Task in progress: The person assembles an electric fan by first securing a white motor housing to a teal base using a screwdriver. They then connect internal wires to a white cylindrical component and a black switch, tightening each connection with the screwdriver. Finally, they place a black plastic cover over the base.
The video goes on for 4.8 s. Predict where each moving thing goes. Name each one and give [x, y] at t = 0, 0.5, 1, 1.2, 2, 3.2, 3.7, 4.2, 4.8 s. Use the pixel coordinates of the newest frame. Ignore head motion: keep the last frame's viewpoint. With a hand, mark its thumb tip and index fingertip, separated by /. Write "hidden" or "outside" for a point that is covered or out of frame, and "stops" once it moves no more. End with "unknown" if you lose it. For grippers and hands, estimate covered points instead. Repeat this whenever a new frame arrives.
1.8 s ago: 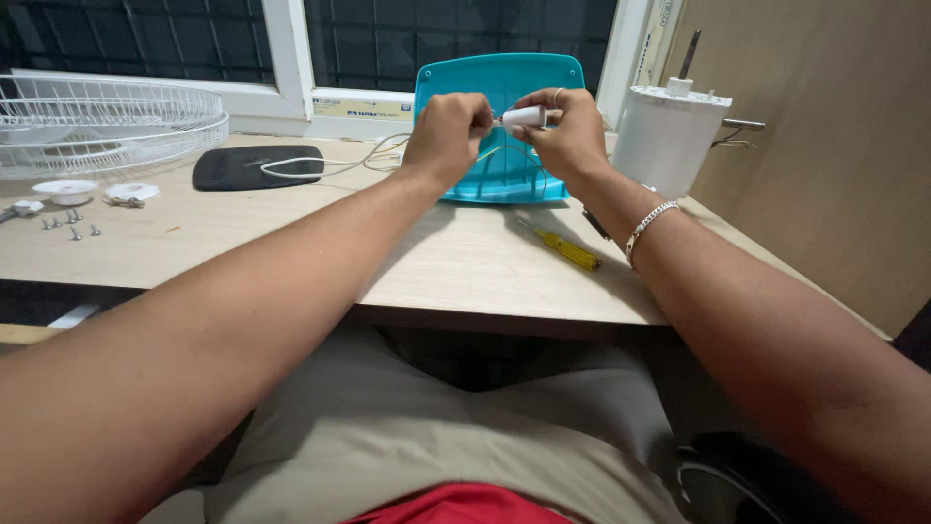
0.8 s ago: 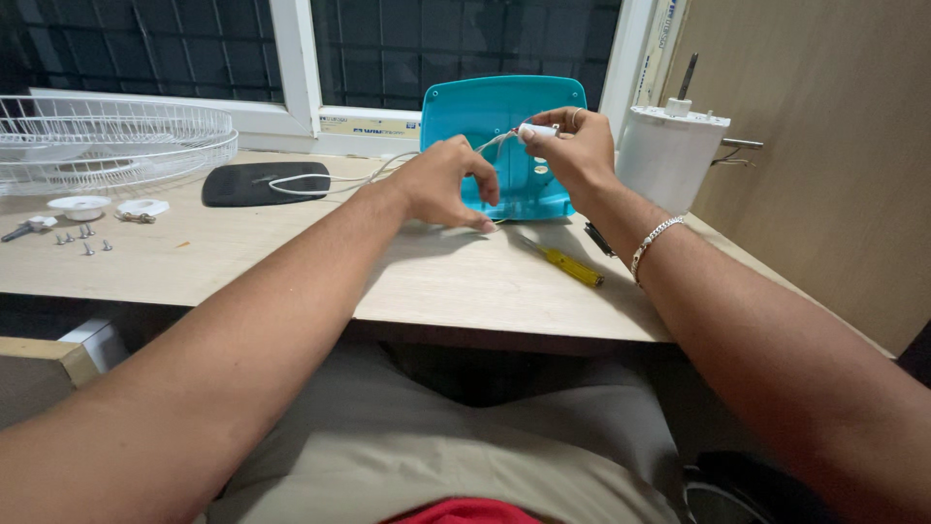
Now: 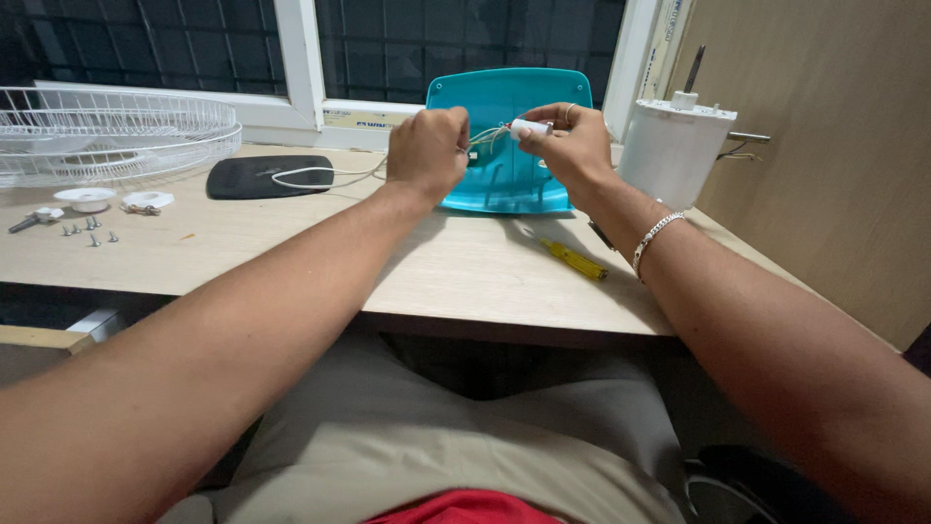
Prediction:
teal plastic fan base: [508, 141] [508, 141] [508, 141] [508, 141] [508, 141] [508, 141] [507, 141] [497, 143] [485, 145]
white cylindrical capacitor: [529, 130] [524, 131] [520, 136] [518, 136] [516, 133] [513, 134] [511, 134] [497, 139] [476, 142]
white and yellow wires: [480, 138] [483, 138] [488, 151] [471, 157] [442, 163] [464, 155] [463, 157] [443, 163] [430, 163]
left hand: [455, 147]/[460, 145] [462, 167]/[465, 158] [486, 164]/[478, 150] [500, 179]/[473, 163] [394, 154]/[398, 137] [448, 133]/[434, 133] [457, 153]/[441, 141] [447, 151]/[408, 103] [425, 145]/[397, 90]
right hand: [515, 136]/[526, 120] [511, 139]/[526, 118] [508, 144]/[523, 128] [509, 145]/[524, 129] [510, 144]/[522, 126] [508, 144]/[520, 126] [508, 146]/[518, 128] [495, 151]/[512, 125] [480, 161]/[495, 129]

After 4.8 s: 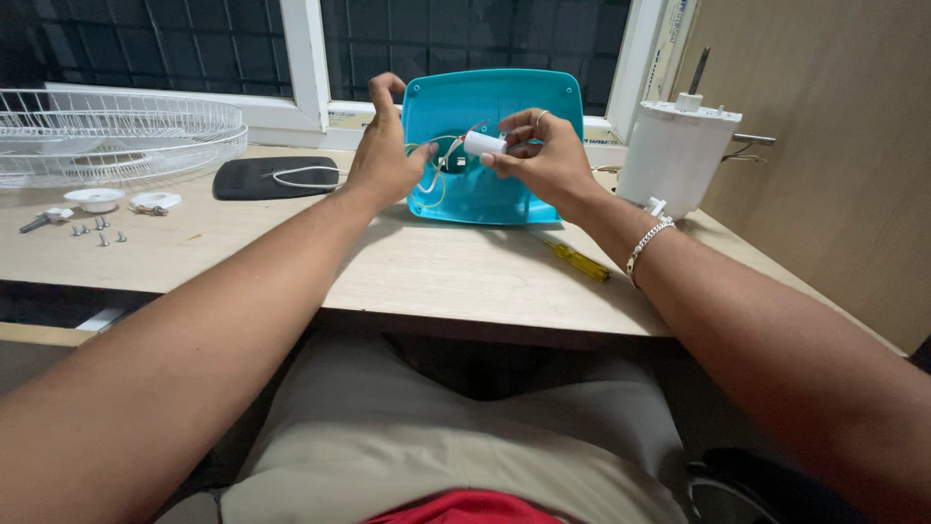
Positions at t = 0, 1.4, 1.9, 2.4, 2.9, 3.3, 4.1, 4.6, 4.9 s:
teal plastic fan base: [492, 147] [494, 146] [497, 145] [497, 145] [497, 145] [499, 147] [504, 152] [506, 139] [510, 135]
white cylindrical capacitor: [483, 144] [487, 146] [475, 153] [476, 153] [472, 156] [470, 162] [470, 162] [464, 156] [464, 153]
white and yellow wires: [436, 164] [438, 164] [436, 185] [436, 185] hidden hidden hidden hidden hidden
left hand: [431, 148]/[404, 93] [469, 164]/[455, 129] [432, 110]/[439, 99] [440, 172]/[415, 108] [489, 173]/[481, 138] [474, 177]/[449, 168] [471, 174]/[447, 173] [464, 169]/[443, 165] [464, 168]/[443, 169]
right hand: [486, 163]/[502, 131] [491, 135]/[508, 128] [495, 148]/[500, 139] [498, 150]/[508, 136] [490, 158]/[511, 136] [492, 160]/[509, 136] [447, 58]/[458, 59] [121, 191]/[115, 186] [102, 224]/[76, 212]

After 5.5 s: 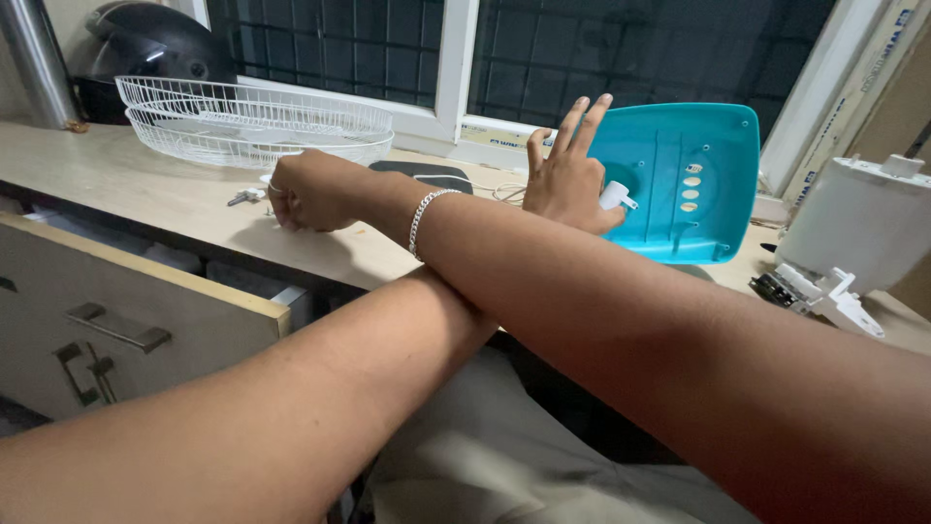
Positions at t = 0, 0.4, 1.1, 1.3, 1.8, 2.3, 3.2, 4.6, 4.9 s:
small metal screw: hidden hidden hidden hidden [727, 170] [648, 218] stops
right hand: [300, 220]/[291, 226] [303, 228]/[300, 225] [340, 207]/[337, 209] [422, 185]/[414, 167] [723, 168]/[726, 163] [656, 222]/[654, 220] [654, 222]/[655, 216] [651, 221]/[656, 204] [658, 219]/[652, 210]

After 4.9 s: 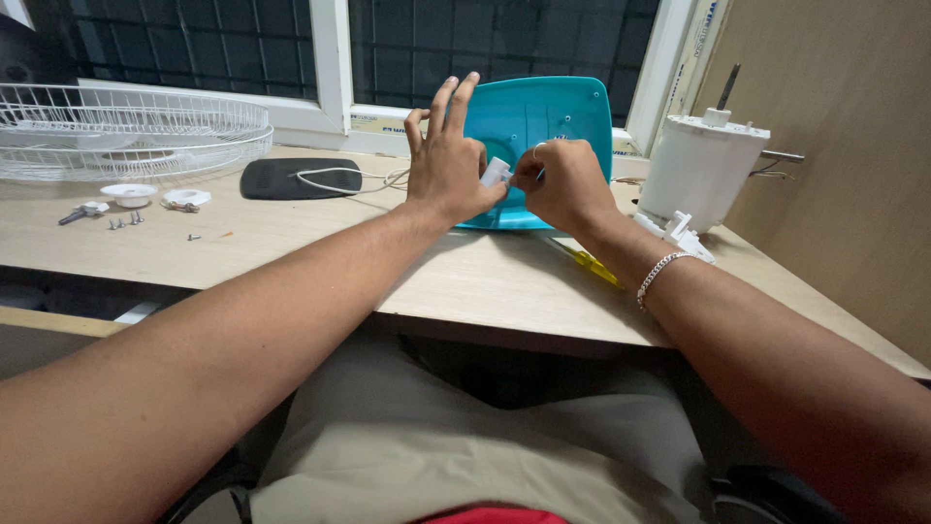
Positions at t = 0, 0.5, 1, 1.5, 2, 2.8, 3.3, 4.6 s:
yellow screwdriver: [591, 265] [591, 265] [591, 265] [591, 265] [591, 265] [591, 265] [591, 265] [553, 186]
right hand: [522, 181]/[516, 174] [528, 186]/[518, 171] [520, 189]/[517, 172] [521, 185]/[511, 174] [523, 185]/[512, 176] [521, 185]/[514, 177] [519, 186]/[519, 176] [567, 192]/[555, 184]

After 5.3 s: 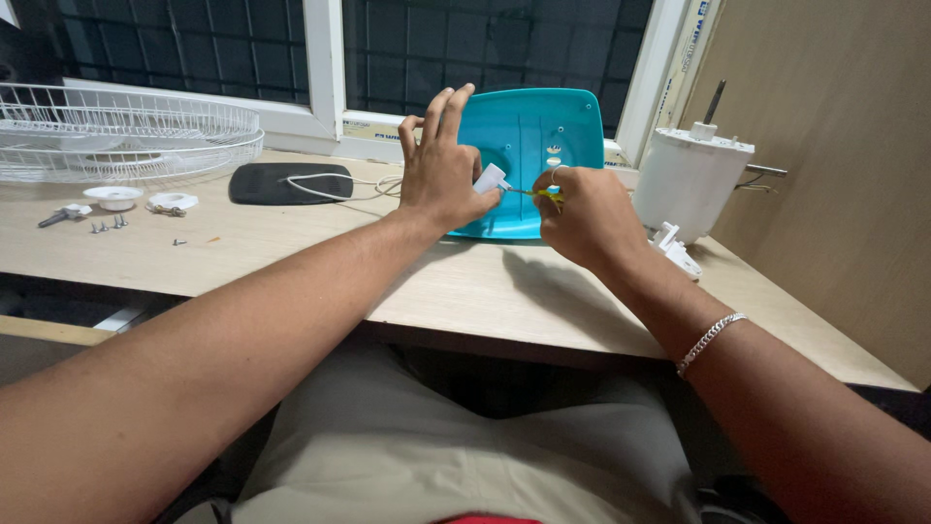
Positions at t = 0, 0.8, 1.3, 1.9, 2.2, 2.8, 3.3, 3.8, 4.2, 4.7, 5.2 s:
white cylindrical capacitor: [489, 179] [493, 180] [495, 180] [499, 201] [499, 201] [499, 201] [499, 201] [501, 203] [499, 194] stops
left hand: [487, 193]/[468, 189] [490, 195]/[471, 190] [498, 194]/[473, 190] [502, 155]/[474, 132] [477, 149]/[422, 136] [476, 217]/[463, 201] [469, 218]/[463, 200] [489, 203]/[442, 159] [520, 209]/[478, 150] [505, 227]/[479, 185] [497, 224]/[486, 175]
right hand: [540, 205]/[534, 195] [542, 200]/[533, 190] [530, 204]/[546, 192] [538, 208]/[549, 191] [540, 207]/[550, 190] [538, 194]/[548, 186] [538, 196]/[554, 193] [537, 196]/[558, 197] [537, 197]/[557, 196] [535, 206]/[553, 186] [539, 200]/[550, 182]

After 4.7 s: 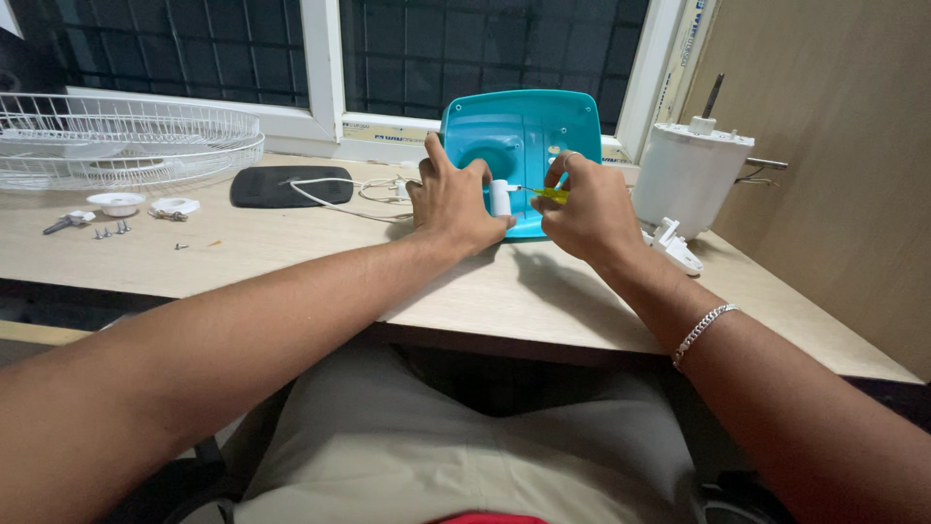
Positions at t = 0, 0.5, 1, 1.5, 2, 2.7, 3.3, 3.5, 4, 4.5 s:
right hand: [535, 204]/[553, 184] [539, 198]/[549, 179] [537, 197]/[549, 178] [538, 192]/[552, 182] [540, 182]/[559, 196] [540, 187]/[565, 200] [535, 185]/[559, 185] [536, 189]/[555, 187] [536, 197]/[560, 185] [536, 174]/[557, 196]

